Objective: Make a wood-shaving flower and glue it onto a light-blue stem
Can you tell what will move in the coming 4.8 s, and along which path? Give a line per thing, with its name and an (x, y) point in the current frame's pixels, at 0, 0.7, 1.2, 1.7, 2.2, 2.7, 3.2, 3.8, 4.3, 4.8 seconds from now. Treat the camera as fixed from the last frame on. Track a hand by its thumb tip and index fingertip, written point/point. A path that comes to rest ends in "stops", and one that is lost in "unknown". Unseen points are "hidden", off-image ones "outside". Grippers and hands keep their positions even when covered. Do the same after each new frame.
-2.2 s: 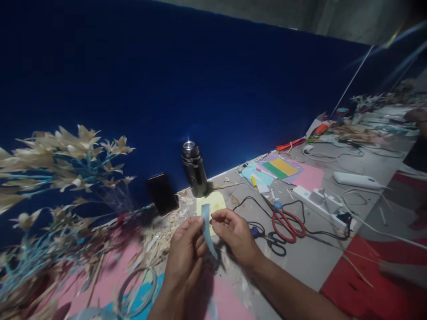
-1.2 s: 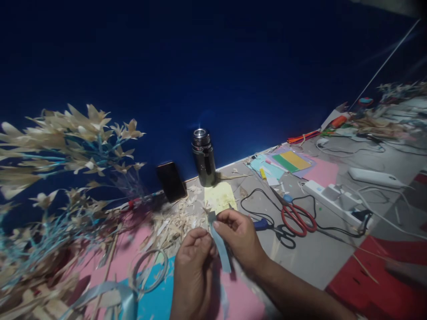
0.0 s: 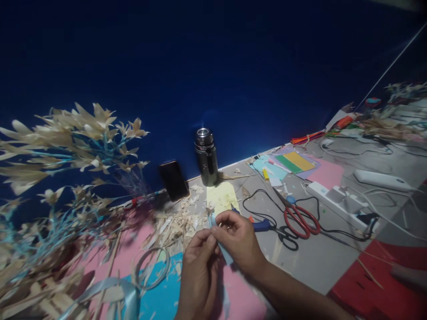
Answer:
light-blue ribbon strip: (222, 249) (206, 235) (206, 234) (205, 237) (205, 237) (202, 243) (202, 242) stops
small wood-shaving flower on a thin stem: (211, 222) (202, 237) (202, 238) (202, 238) (202, 238) (198, 239) (200, 240) stops
left hand: (216, 234)/(216, 233) (207, 234)/(203, 237) (206, 237)/(203, 237) (205, 235)/(201, 237) (208, 238)/(204, 240) (203, 236)/(197, 241) (205, 237)/(202, 243) (205, 240)/(204, 244) (205, 240)/(199, 245) (207, 242)/(200, 246)
right hand: (211, 230)/(215, 225) (207, 246)/(210, 244) (206, 245)/(209, 244) (212, 244)/(208, 245) (209, 247)/(207, 246) (203, 249)/(202, 244) (207, 247)/(205, 249) (208, 247)/(208, 248) (209, 246)/(207, 245) (211, 244)/(206, 246)

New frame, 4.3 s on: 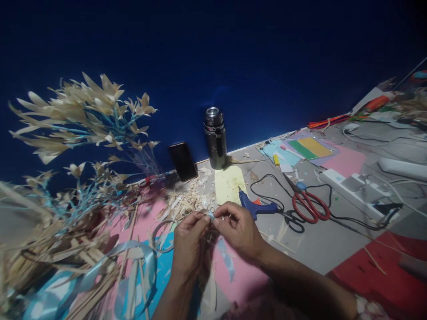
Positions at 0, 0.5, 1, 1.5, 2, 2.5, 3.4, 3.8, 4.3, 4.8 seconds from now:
light-blue ribbon strip: (211, 215) (211, 215) (211, 215) (211, 218) (222, 217) (220, 214) (214, 215) (213, 216) (221, 221) (218, 215)
blue hot glue gun: (253, 207) (253, 207) (253, 207) (253, 207) (249, 206) (258, 199) (243, 232) (244, 230) (250, 208) (255, 208)
left hand: (212, 216)/(207, 220) (215, 217)/(208, 221) (216, 218)/(209, 221) (206, 213)/(202, 215) (203, 213)/(200, 211) (205, 212)/(202, 210) (215, 216)/(210, 216) (215, 215)/(210, 216) (208, 212)/(203, 213) (217, 214)/(211, 217)
right hand: (216, 221)/(215, 220) (219, 219)/(213, 221) (219, 220)/(211, 221) (220, 221)/(219, 224) (262, 213)/(254, 205) (266, 209)/(257, 198) (254, 240)/(242, 231) (255, 237)/(244, 231) (260, 213)/(251, 206) (221, 223)/(225, 230)

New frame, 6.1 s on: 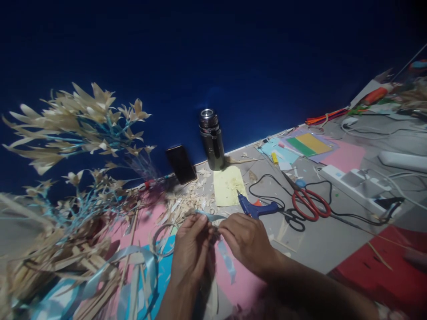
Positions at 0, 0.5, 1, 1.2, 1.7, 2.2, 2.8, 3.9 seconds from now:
light-blue ribbon strip: (213, 218) (214, 218) (214, 219) (215, 219) (215, 221) (219, 219) (222, 222) (233, 230)
small wood-shaving flower on a thin stem: (204, 214) (204, 215) (205, 218) (206, 218) (207, 218) (209, 218) (211, 219) (222, 216)
left hand: (210, 216)/(202, 220) (210, 217)/(203, 221) (209, 217)/(201, 221) (210, 217)/(200, 220) (210, 217)/(200, 219) (212, 219)/(206, 222) (215, 219)/(208, 224) (224, 222)/(221, 225)
right hand: (222, 229)/(221, 235) (218, 235)/(218, 243) (216, 239)/(216, 236) (216, 238)/(217, 241) (217, 236)/(214, 242) (213, 240)/(215, 245) (214, 242)/(218, 250) (220, 213)/(223, 218)

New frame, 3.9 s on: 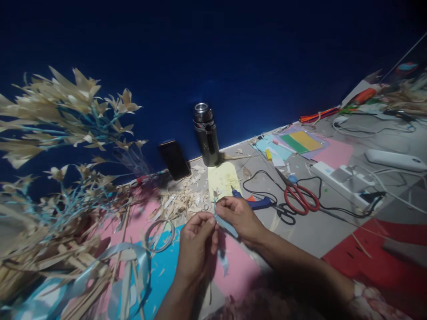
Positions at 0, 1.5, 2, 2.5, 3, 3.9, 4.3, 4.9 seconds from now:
light-blue ribbon strip: (225, 225) (227, 227) (228, 227) (220, 222) (215, 216) (221, 217) stops
small wood-shaving flower on a thin stem: (215, 212) (216, 212) (216, 211) (207, 207) (202, 202) (210, 199) stops
blue hot glue gun: (248, 202) (248, 202) (248, 202) (241, 203) (246, 203) (242, 218) (242, 219) (243, 216)
left hand: (216, 217)/(214, 220) (217, 222)/(216, 229) (222, 219)/(217, 223) (213, 213)/(209, 222) (209, 208)/(204, 217) (215, 205)/(211, 217) stops
right hand: (213, 208)/(216, 213) (214, 208)/(217, 214) (215, 211)/(218, 215) (247, 206)/(240, 204) (256, 205)/(248, 198) (251, 229)/(241, 228) (253, 229)/(245, 232) (259, 229)/(246, 231)

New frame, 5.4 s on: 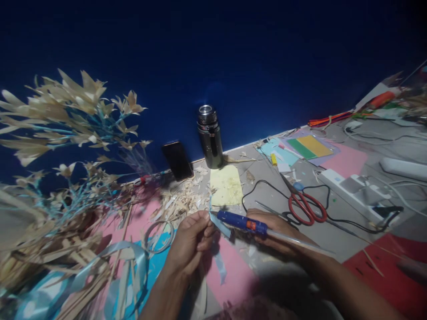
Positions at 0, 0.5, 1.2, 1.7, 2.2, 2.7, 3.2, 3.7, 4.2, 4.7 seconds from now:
light-blue ribbon strip: (220, 224) (219, 223) (222, 223) (215, 220) (213, 221) (216, 220) (212, 222) (207, 225) (199, 246) (199, 250)
small wood-shaving flower on a thin stem: (210, 206) (209, 206) (219, 211) (213, 214) (212, 217) (215, 218) (211, 220) (205, 221) (196, 240) (195, 243)
blue hot glue gun: (243, 223) (241, 217) (249, 210) stops
left hand: (215, 214)/(209, 226) (214, 214)/(209, 226) (225, 220)/(219, 226) (220, 226)/(212, 223) (217, 228)/(202, 223) (219, 233)/(207, 222) (227, 247)/(223, 255) (223, 247)/(216, 255) (197, 234)/(200, 239) (197, 235)/(188, 245)
right hand: (254, 237)/(246, 239) (248, 224)/(242, 223) (222, 224)/(220, 220) (220, 226)/(217, 229) (220, 231)/(217, 235) (221, 230)/(220, 233) (218, 231)/(217, 235) (214, 232)/(213, 240) (200, 257)/(205, 263) (203, 252)/(201, 261)

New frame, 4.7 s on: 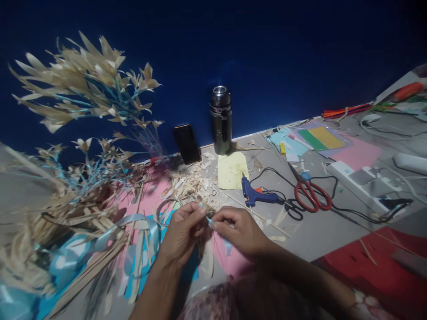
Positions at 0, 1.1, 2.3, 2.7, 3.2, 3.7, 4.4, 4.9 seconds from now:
light-blue ribbon strip: (210, 222) (210, 217) (218, 209) (220, 211) (218, 205) (217, 200) (217, 194) (217, 196)
small wood-shaving flower on a thin stem: (206, 216) (204, 210) (215, 200) (219, 197) (211, 192) (211, 187) (215, 183) (216, 184)
blue hot glue gun: (256, 195) (256, 195) (256, 195) (256, 195) (251, 193) (253, 191) (243, 216) (242, 215)
left hand: (209, 208)/(200, 217) (213, 211)/(210, 213) (223, 215)/(218, 218) (221, 210)/(216, 218) (216, 202)/(210, 212) (215, 197)/(209, 206) (217, 194)/(213, 203) (219, 196)/(215, 205)
right hand: (214, 225)/(212, 232) (215, 222)/(212, 230) (220, 209)/(215, 212) (223, 211)/(218, 206) (259, 200)/(257, 192) (262, 196)/(259, 189) (257, 221)/(240, 214) (259, 221)/(242, 214)

